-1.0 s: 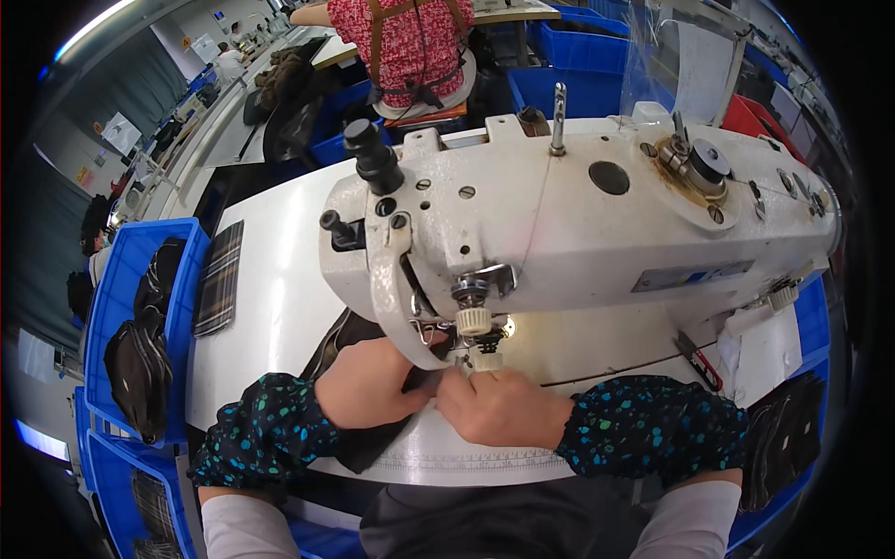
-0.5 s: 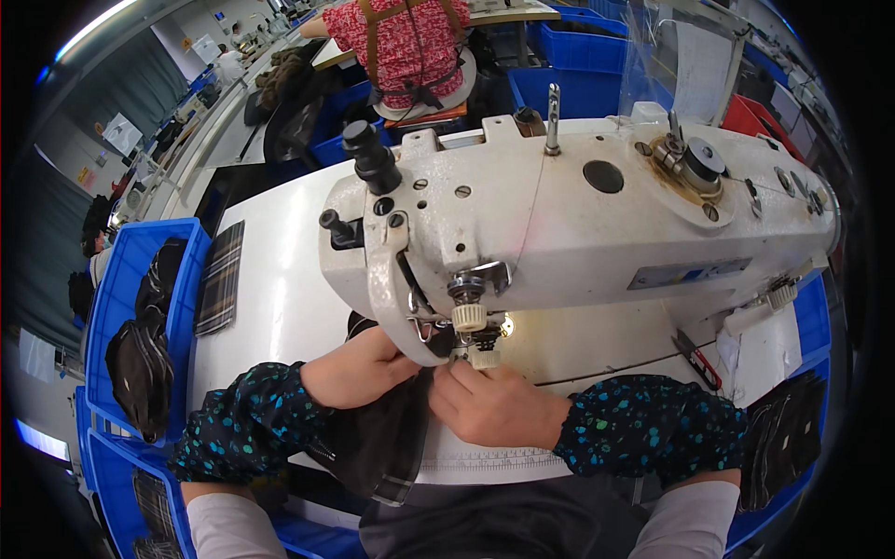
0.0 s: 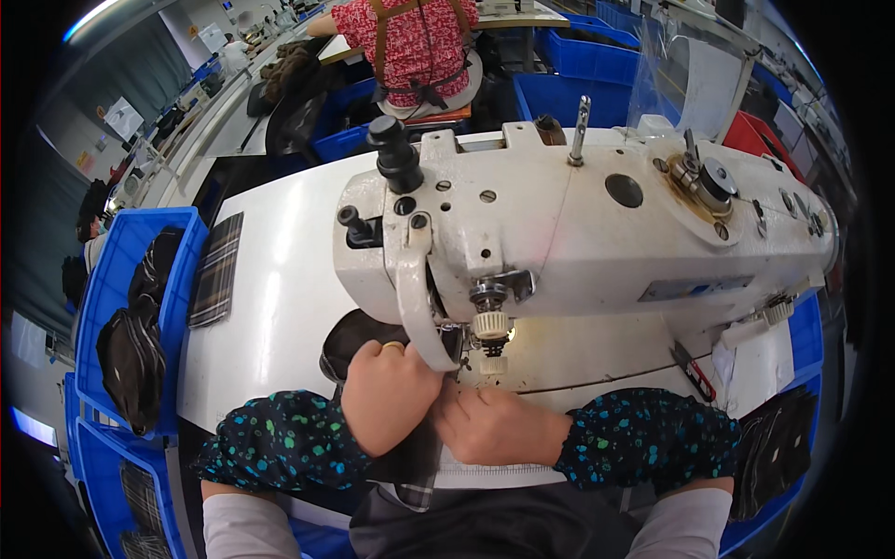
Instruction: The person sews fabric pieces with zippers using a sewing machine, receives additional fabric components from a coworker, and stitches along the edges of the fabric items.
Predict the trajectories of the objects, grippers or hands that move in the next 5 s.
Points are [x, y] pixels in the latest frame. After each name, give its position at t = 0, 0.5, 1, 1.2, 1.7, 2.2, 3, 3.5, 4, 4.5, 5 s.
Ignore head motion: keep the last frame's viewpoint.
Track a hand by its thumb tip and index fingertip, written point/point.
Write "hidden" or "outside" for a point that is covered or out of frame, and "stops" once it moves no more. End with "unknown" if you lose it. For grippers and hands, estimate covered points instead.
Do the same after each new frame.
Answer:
dark brown zippered fabric pouch piece: [387, 405] [394, 416] [401, 404] [397, 406] [398, 396] [391, 390] [401, 389] [398, 372] [399, 339] [408, 339] [407, 335]
left hand: [420, 370]/[430, 350] [441, 395]/[446, 382] [446, 372]/[446, 361] [441, 390]/[449, 371] [447, 377]/[449, 365] [437, 452]/[428, 383] [434, 444]/[455, 410] [441, 417]/[455, 388] [439, 369]/[452, 347] [424, 403]/[443, 378] [435, 398]/[455, 380]
right hand: [454, 423]/[452, 405] [466, 428]/[466, 410] [479, 411]/[470, 387] [476, 424]/[465, 394] [475, 417]/[464, 388] [468, 408]/[452, 378] [470, 469]/[464, 442] [470, 445]/[471, 424] [474, 403]/[466, 376] [476, 431]/[462, 403] [469, 428]/[460, 403]

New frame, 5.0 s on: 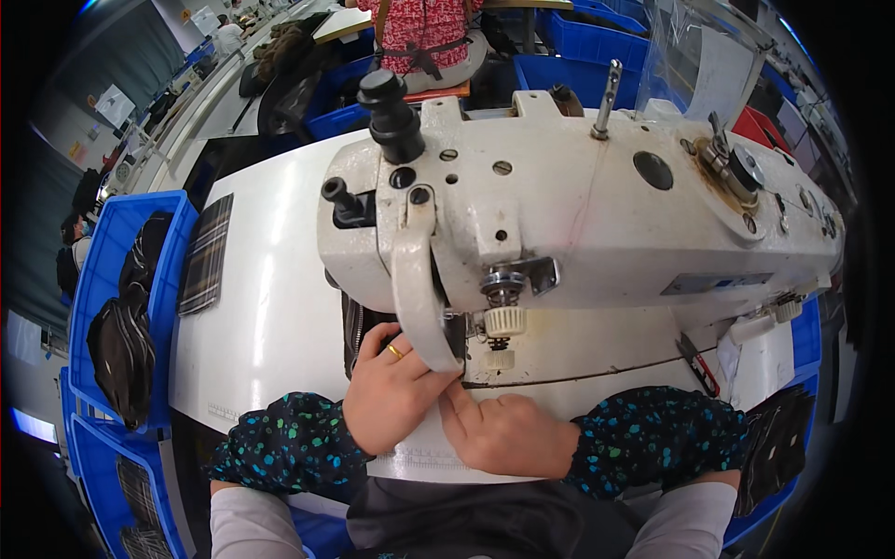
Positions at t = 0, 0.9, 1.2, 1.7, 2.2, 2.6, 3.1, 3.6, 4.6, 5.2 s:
dark brown zippered fabric pouch piece: [403, 321] [388, 302] [383, 295] [379, 292] [378, 290] [375, 285] [362, 283] [362, 349] stops
left hand: [432, 388]/[454, 370] [422, 357]/[440, 337] [429, 362]/[443, 343] [435, 364]/[444, 344] [438, 361]/[451, 337] [434, 341]/[445, 326] [421, 343]/[432, 330] [418, 339]/[419, 326] [431, 329]/[427, 319] [431, 321]/[424, 310]
right hand: [468, 420]/[459, 394] [472, 391]/[452, 351] [472, 395]/[449, 359] [469, 397]/[447, 364] [472, 396]/[449, 365] [471, 394]/[450, 364] [469, 392]/[451, 364] [460, 395]/[459, 379] [460, 400]/[454, 382] [470, 389]/[465, 375]

